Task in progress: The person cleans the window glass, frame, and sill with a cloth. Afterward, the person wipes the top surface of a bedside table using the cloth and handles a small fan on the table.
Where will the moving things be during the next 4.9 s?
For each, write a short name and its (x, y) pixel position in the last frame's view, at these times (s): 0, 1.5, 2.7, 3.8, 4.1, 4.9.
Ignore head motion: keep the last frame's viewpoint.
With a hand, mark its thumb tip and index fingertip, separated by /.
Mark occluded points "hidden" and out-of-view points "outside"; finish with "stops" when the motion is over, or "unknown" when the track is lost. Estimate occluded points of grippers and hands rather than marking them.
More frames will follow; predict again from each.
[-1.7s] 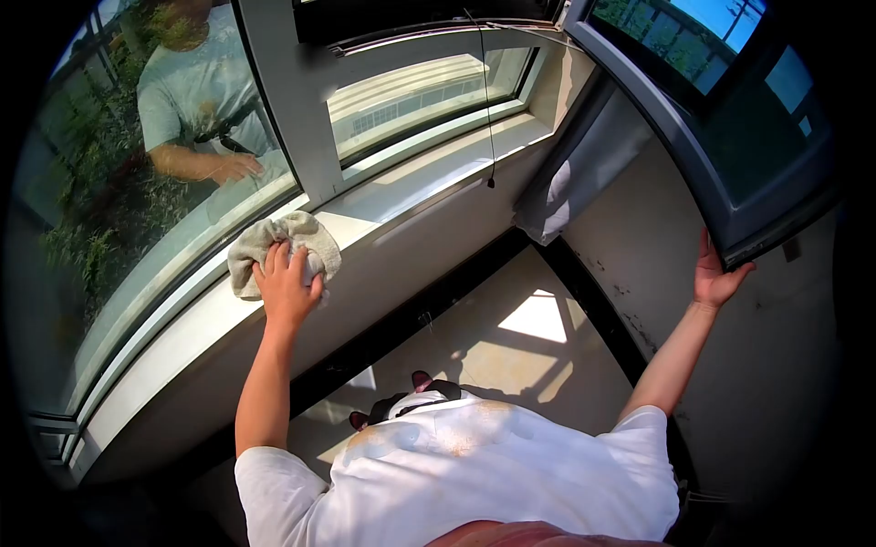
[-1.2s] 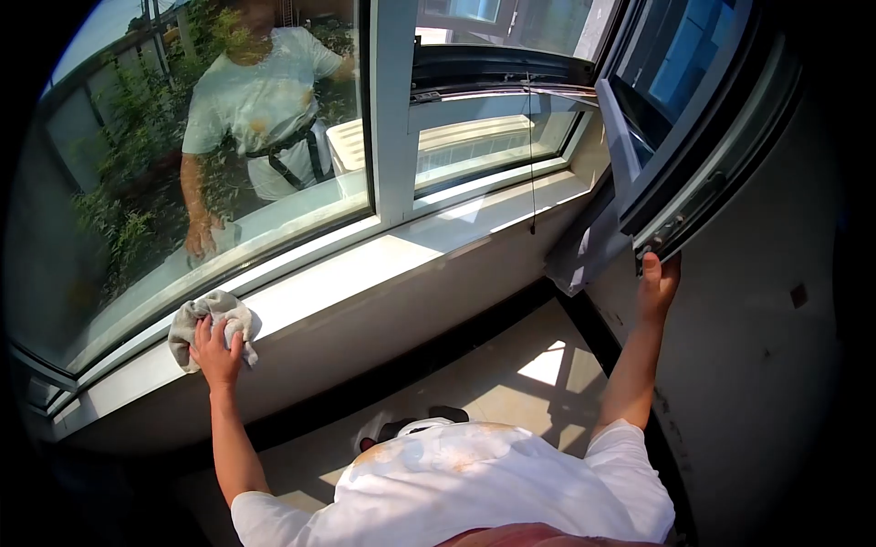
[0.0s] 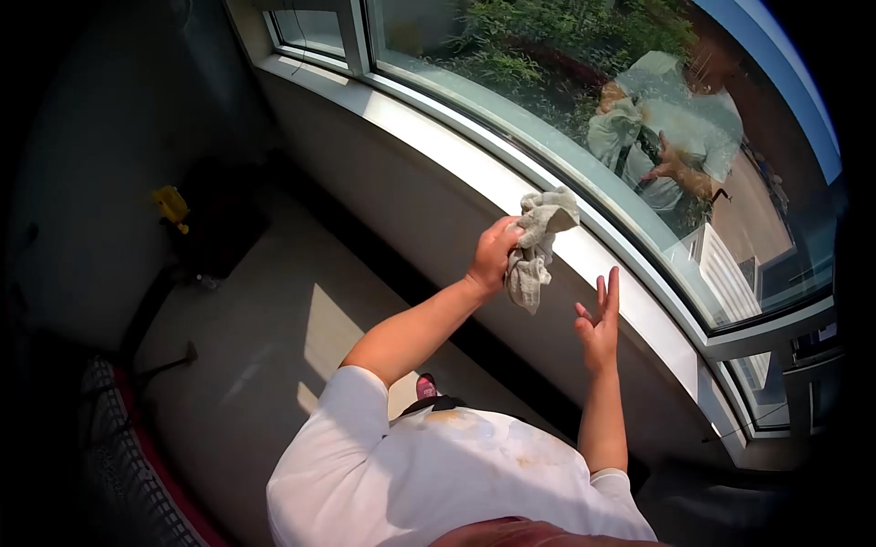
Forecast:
beige cleaning cloth: (539, 243) (315, 88) (270, 67) outside outside (229, 13)
left hand: (516, 228)/(533, 222) (306, 146)/(313, 141) (225, 150)/(230, 149) (238, 100)/(243, 97) (224, 66)/(224, 60) (209, 38)/(209, 28)
right hand: (574, 316)/(613, 268) (315, 100)/(310, 85) (269, 70)/(269, 59) outside unknown

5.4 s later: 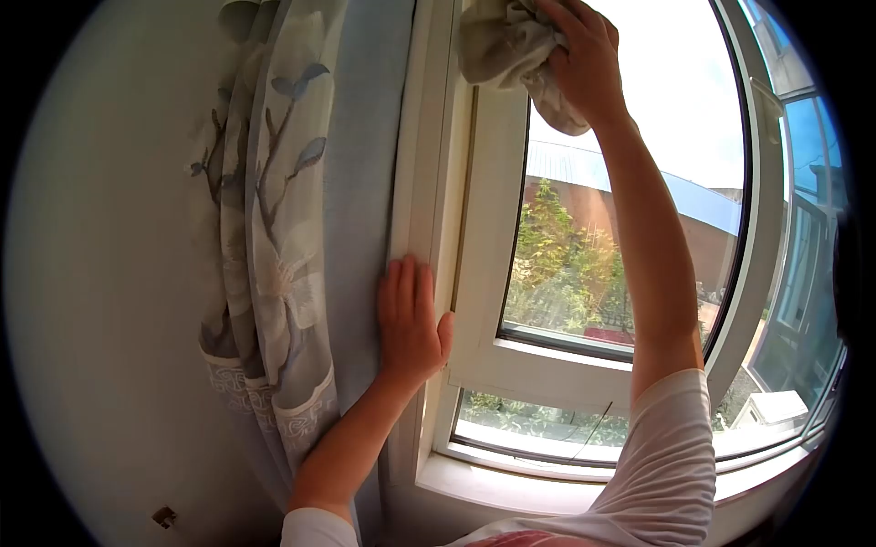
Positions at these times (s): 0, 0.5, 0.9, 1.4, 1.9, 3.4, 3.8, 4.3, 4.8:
beige cleaning cloth: (517, 57) (499, 181) (479, 302) (549, 316) (554, 228) (731, 278) (744, 197) (713, 370) (669, 370)
left hand: (443, 312)/(424, 269) (422, 322)/(415, 271) (424, 321)/(416, 272) (428, 310)/(420, 265) (423, 313)/(418, 269) (473, 340)/(468, 300) (563, 307)/(558, 271) (561, 312)/(558, 274) (523, 348)/(526, 314)
right hand: (550, 45)/(540, 8) (485, 129)/(477, 92) (466, 324)/(456, 296) (544, 318)/(536, 279) (520, 215)/(503, 195) (740, 261)/(735, 238) (753, 167)/(765, 132) (706, 370)/(720, 341) (672, 370)/(673, 344)

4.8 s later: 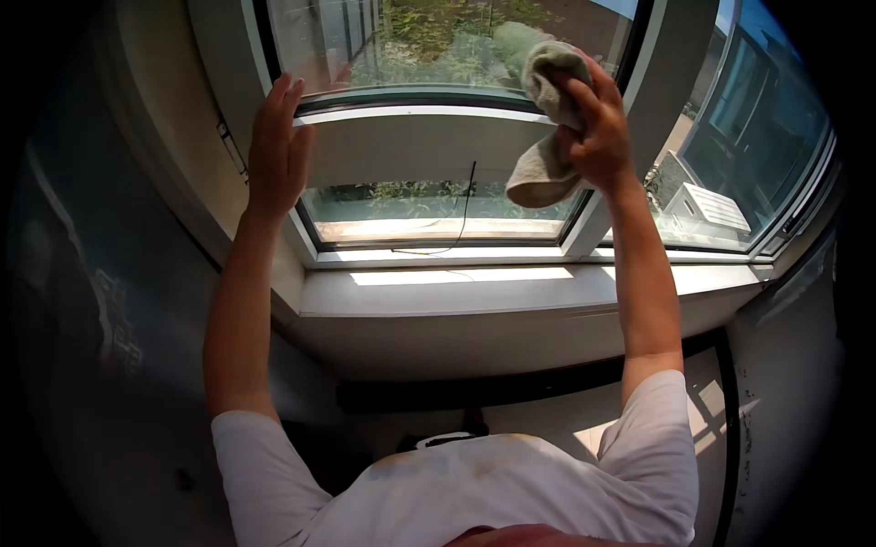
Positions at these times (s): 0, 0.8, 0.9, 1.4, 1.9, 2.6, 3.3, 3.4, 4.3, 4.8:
beige cleaning cloth: (552, 120) (336, 157) (352, 148) (372, 180) (374, 214) (342, 253) (352, 283) (347, 292) (531, 272) (688, 214)
left hand: (307, 125)/(298, 83) (248, 137)/(224, 106) (246, 138)/(225, 106) (260, 144)/(242, 113) (271, 147)/(248, 113) (328, 302)/(301, 280) (344, 375)/(328, 357) (343, 365)/(327, 344) (426, 272)/(414, 251) (419, 280)/(410, 253)
right hand: (558, 123)/(549, 84) (342, 142)/(314, 103) (362, 115)/(334, 77) (365, 142)/(322, 101) (372, 221)/(350, 219) (341, 247)/(312, 238) (360, 291)/(332, 277) (351, 300)/(328, 284) (521, 275)/(516, 253) (684, 228)/(703, 205)

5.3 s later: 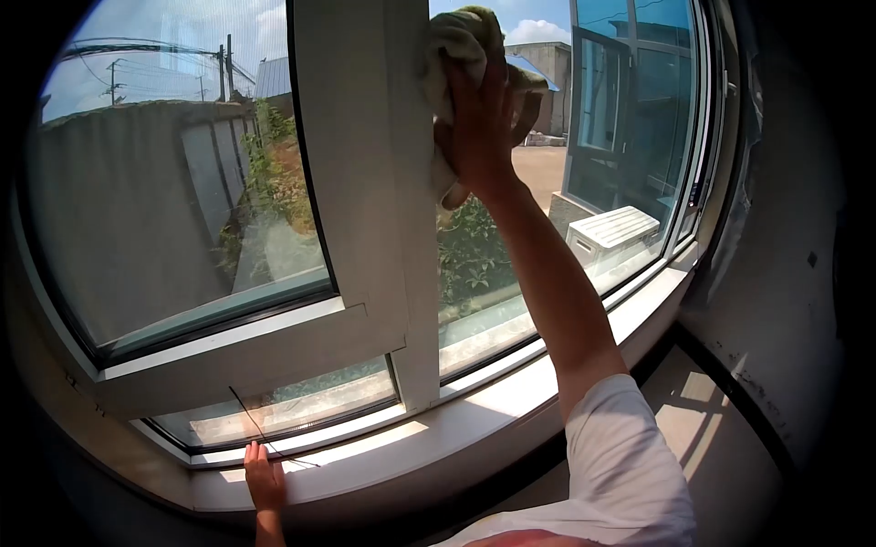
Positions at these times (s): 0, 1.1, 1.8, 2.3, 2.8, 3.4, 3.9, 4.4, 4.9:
beige cleaning cloth: (475, 89) (626, 25) (512, 158) (545, 259) (631, 120) (487, 307) (545, 337) (392, 450) outside
left hand: (275, 466)/(262, 448) (418, 173)/(385, 122) (410, 176)/(385, 122) (552, 119)/(549, 79) (540, 187)/(526, 146) (444, 365)/(417, 355) outside outside outside
right hand: (441, 118)/(445, 59) (619, 26)/(623, 15) (500, 188)/(496, 193) (554, 275)/(555, 278) (638, 89)/(638, 80) (476, 303)/(466, 300) (552, 344)/(541, 330) (421, 449)/(394, 448) outside

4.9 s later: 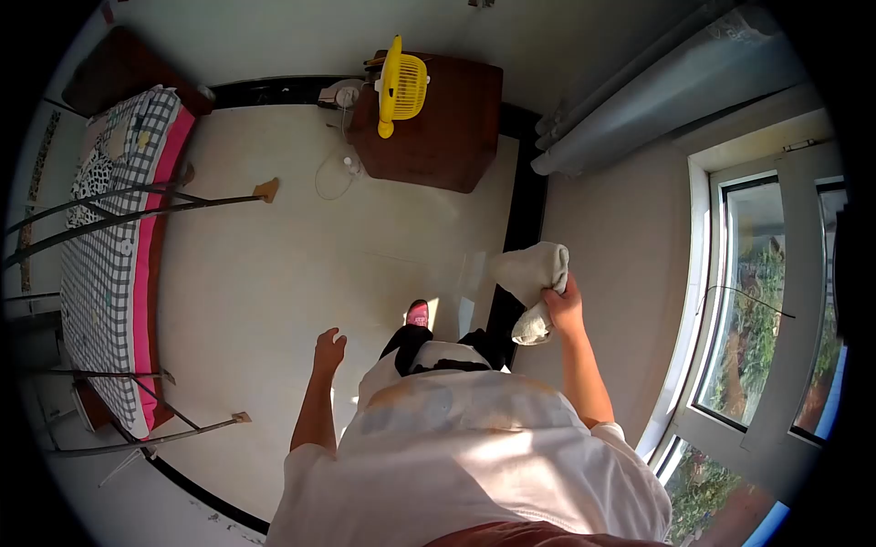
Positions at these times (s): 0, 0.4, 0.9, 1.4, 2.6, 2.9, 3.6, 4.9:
beige cleaning cloth: (534, 284) (518, 194) (503, 105) (463, 96) stops
left hand: (344, 336)/(337, 329) (391, 266)/(385, 261) (386, 127)/(373, 116) (357, 65)/(346, 56) unknown
right hand: (545, 291)/(548, 266) (527, 186)/(529, 171) (502, 98)/(512, 88) (455, 83)/(453, 73) outside outside outside (492, 54)/(485, 47)

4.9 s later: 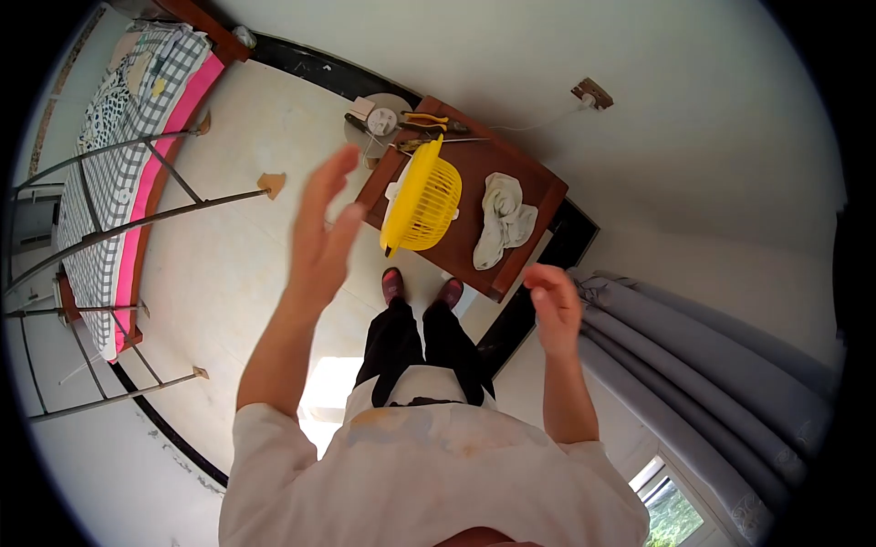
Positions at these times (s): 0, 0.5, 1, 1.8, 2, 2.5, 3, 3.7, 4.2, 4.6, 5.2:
beige cleaning cloth: (502, 219) (502, 219) (522, 212) (460, 199) (403, 202) (438, 246) (535, 192) (473, 295) (461, 303) (472, 310) (368, 284)
small yellow fan: (422, 197) (428, 199) (388, 204) (286, 251) (276, 258) (301, 236) (414, 194) (448, 183) (446, 183) (443, 187) (410, 181)
left hand: (353, 219)/(336, 161) (421, 206)/(399, 171) (366, 224)/(355, 190) (266, 287)/(250, 255) (261, 294)/(243, 263) (277, 273)/(264, 236) (386, 227)/(380, 185) (456, 207)/(445, 168) (466, 205)/(453, 167) (464, 194)/(449, 160) (297, 247)/(291, 224)
right hand: (532, 298)/(533, 273) (482, 251)/(508, 215) (513, 225)/(521, 197) (456, 212)/(464, 184) (406, 217)/(394, 195) (447, 259)/(430, 244) (537, 201)/(541, 176) (484, 300)/(485, 273) (460, 311)/(460, 282) (477, 316)/(472, 289) (373, 295)/(369, 268)

